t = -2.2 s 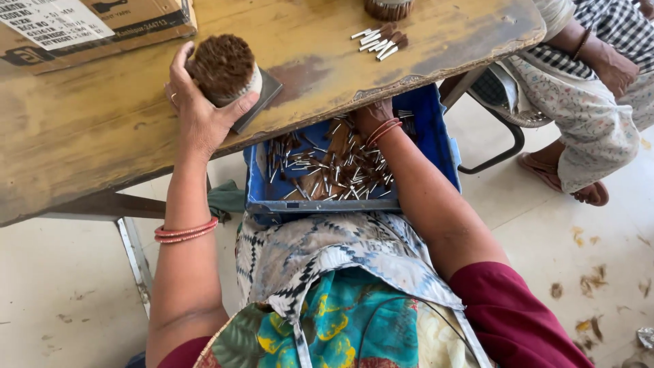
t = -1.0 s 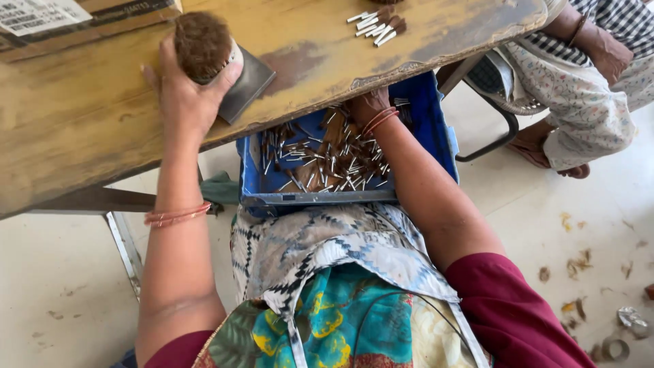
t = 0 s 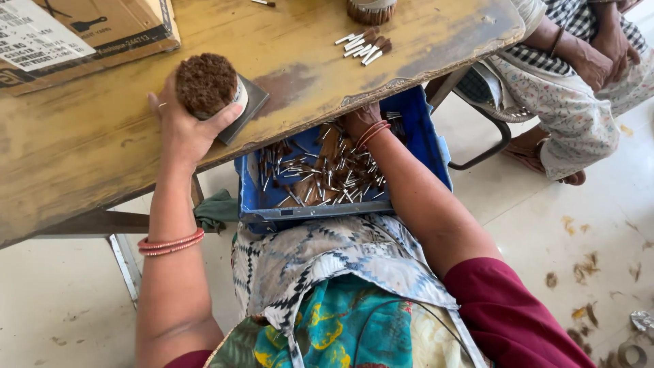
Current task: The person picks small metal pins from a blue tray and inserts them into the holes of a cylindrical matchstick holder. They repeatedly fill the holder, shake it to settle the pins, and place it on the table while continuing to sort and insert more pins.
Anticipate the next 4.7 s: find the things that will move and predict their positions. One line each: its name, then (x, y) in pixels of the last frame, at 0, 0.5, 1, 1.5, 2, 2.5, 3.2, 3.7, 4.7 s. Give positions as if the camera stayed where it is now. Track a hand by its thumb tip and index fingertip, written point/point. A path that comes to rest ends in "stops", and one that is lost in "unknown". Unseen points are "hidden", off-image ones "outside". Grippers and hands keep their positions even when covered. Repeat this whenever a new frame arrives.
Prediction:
cylindrical holder filled with brown bristle pins: (211, 87) (208, 75) (198, 66) (208, 77) (218, 85) (205, 71) (208, 84) (202, 67) (217, 87)
left hand: (241, 110)/(190, 67) (238, 100)/(181, 59) (225, 84)/(158, 47) (245, 108)/(180, 46) (249, 111)/(186, 60) (237, 94)/(174, 58) (240, 110)/(175, 66) (234, 86)/(169, 44) (243, 111)/(198, 68)

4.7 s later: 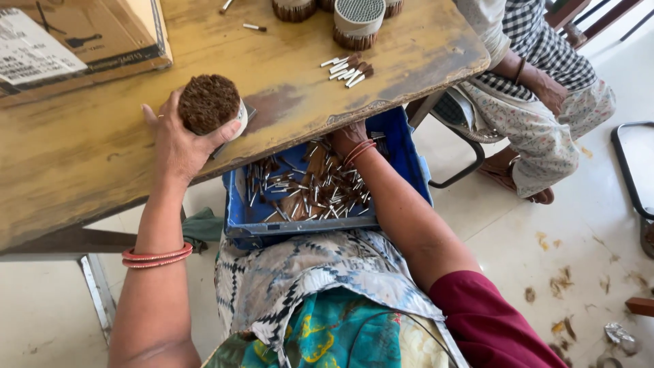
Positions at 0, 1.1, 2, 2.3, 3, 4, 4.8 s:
cylindrical holder filled with brown bristle pins: (213, 106) (204, 93) (196, 115) (196, 115) (196, 115) (196, 115) (176, 110)
left hand: (241, 130)/(196, 88) (237, 121)/(177, 79) (355, 151)/(326, 94) (335, 155)/(321, 106) (327, 146)/(321, 109) (450, 167)/(496, 146) unknown
right hand: (322, 126)/(321, 114) (318, 126)/(319, 111) (320, 124)/(318, 102) (327, 123)/(323, 106) (327, 117)/(323, 103) (326, 115)/(324, 101) (326, 114)/(322, 95)

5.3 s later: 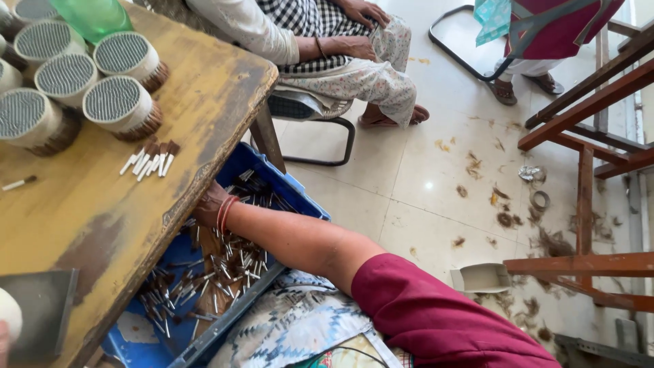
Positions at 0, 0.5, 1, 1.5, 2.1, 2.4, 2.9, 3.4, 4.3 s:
cylindrical holder filled with brown bristle pins: (8, 317) (42, 298) (31, 288) (100, 171) (70, 133) (53, 129) (48, 164) (4, 309) (10, 214)
left hand: (65, 293)/(32, 282) (79, 298)/outside (69, 286)/outside (111, 196)/(75, 164) (104, 138)/(32, 124) (96, 138)/(60, 109) (99, 184)/(23, 147) (60, 287)/outside (79, 207)/(1, 177)
right hand: (186, 204)/(169, 192) (186, 214)/(172, 199) (189, 211)/(179, 196) (181, 217)/(170, 197) (181, 208)/(173, 193) (186, 195)/(180, 181) (185, 199)/(176, 184) (192, 205)/(183, 193) (191, 214)/(179, 200)

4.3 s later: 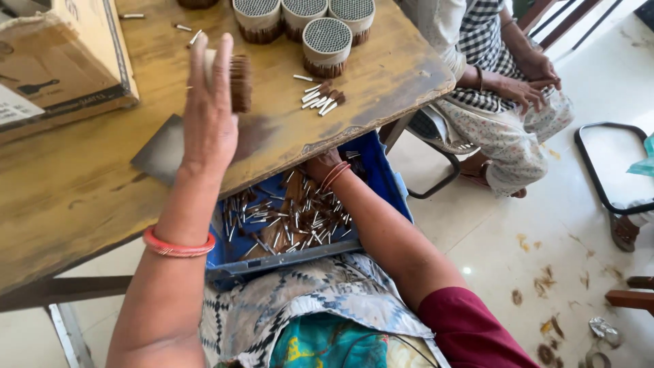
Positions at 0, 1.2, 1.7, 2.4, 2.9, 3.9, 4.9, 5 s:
cylindrical holder filled with brown bristle pins: (229, 82) (243, 53) stops
empty cream ring holder: hidden hidden (238, 96) (251, 112) stops
bunch of metal pins with brown bristles: hidden hidden hidden hidden hidden (269, 181) (297, 172) (300, 178)
right hand: (290, 158)/(288, 140) (258, 138)/(254, 125) (280, 139)/(277, 128) (339, 144)/(340, 139) (342, 173)/(336, 174) (276, 191)/(267, 159) (300, 186)/(301, 163) (307, 200)/(306, 172)

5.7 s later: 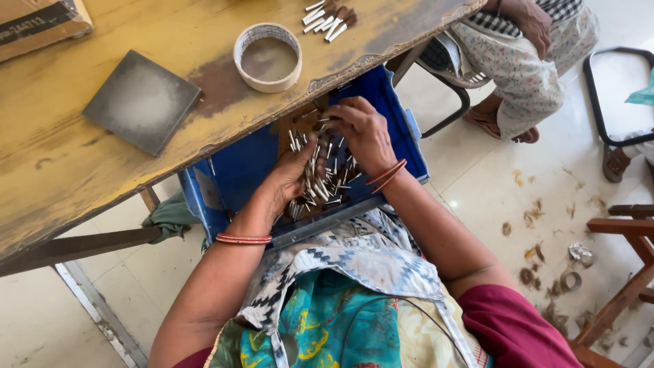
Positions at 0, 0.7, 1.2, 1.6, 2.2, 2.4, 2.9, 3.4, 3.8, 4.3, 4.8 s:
bunch of metal pins with brown bristles: (313, 164) (308, 168) (307, 168) (300, 157) (313, 178) (305, 164) (289, 150) (293, 153) (290, 152) (290, 169) (287, 154)
left hand: (319, 141)/(323, 149) (319, 146)/(319, 148) (321, 171)/(310, 147) (305, 143)/(314, 149) (314, 164)/(315, 148) (305, 158)/(307, 155) (272, 138)/(278, 139) (290, 140)/(301, 145) (299, 167)/(300, 151) (290, 148)/(295, 142) (294, 163)/(292, 150)
right hand: (328, 130)/(324, 118) (325, 232)/(325, 229) (292, 195)/(278, 180) (323, 146)/(314, 132) (317, 169)/(304, 158) (324, 159)/(314, 146) (310, 187)/(293, 176) (304, 183)/(304, 164) (302, 165)/(294, 150) (297, 190)/(290, 150) (310, 165)/(295, 152)

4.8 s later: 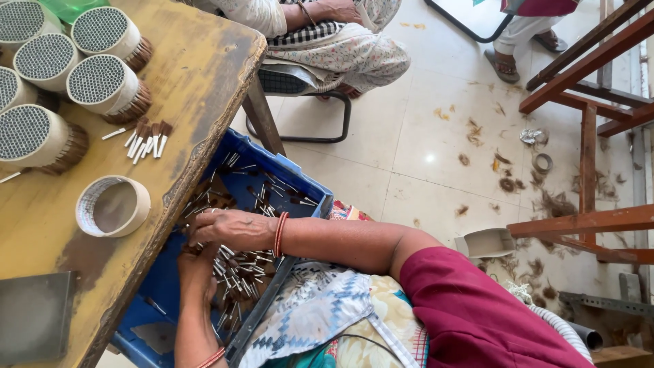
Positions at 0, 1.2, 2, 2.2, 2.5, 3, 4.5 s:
left hand: (216, 243)/(209, 232) (227, 239)/(216, 228) (222, 240)/(215, 232) (223, 238)/(212, 229) (191, 233)/(193, 224) (219, 235)/(212, 224) (202, 227)/(204, 214)
right hand: (213, 245)/(191, 243) (213, 253)/(195, 251) (210, 247)/(188, 243) (214, 244)/(191, 242) (209, 246)/(193, 241) (214, 246)/(200, 242) (202, 278)/(168, 251)

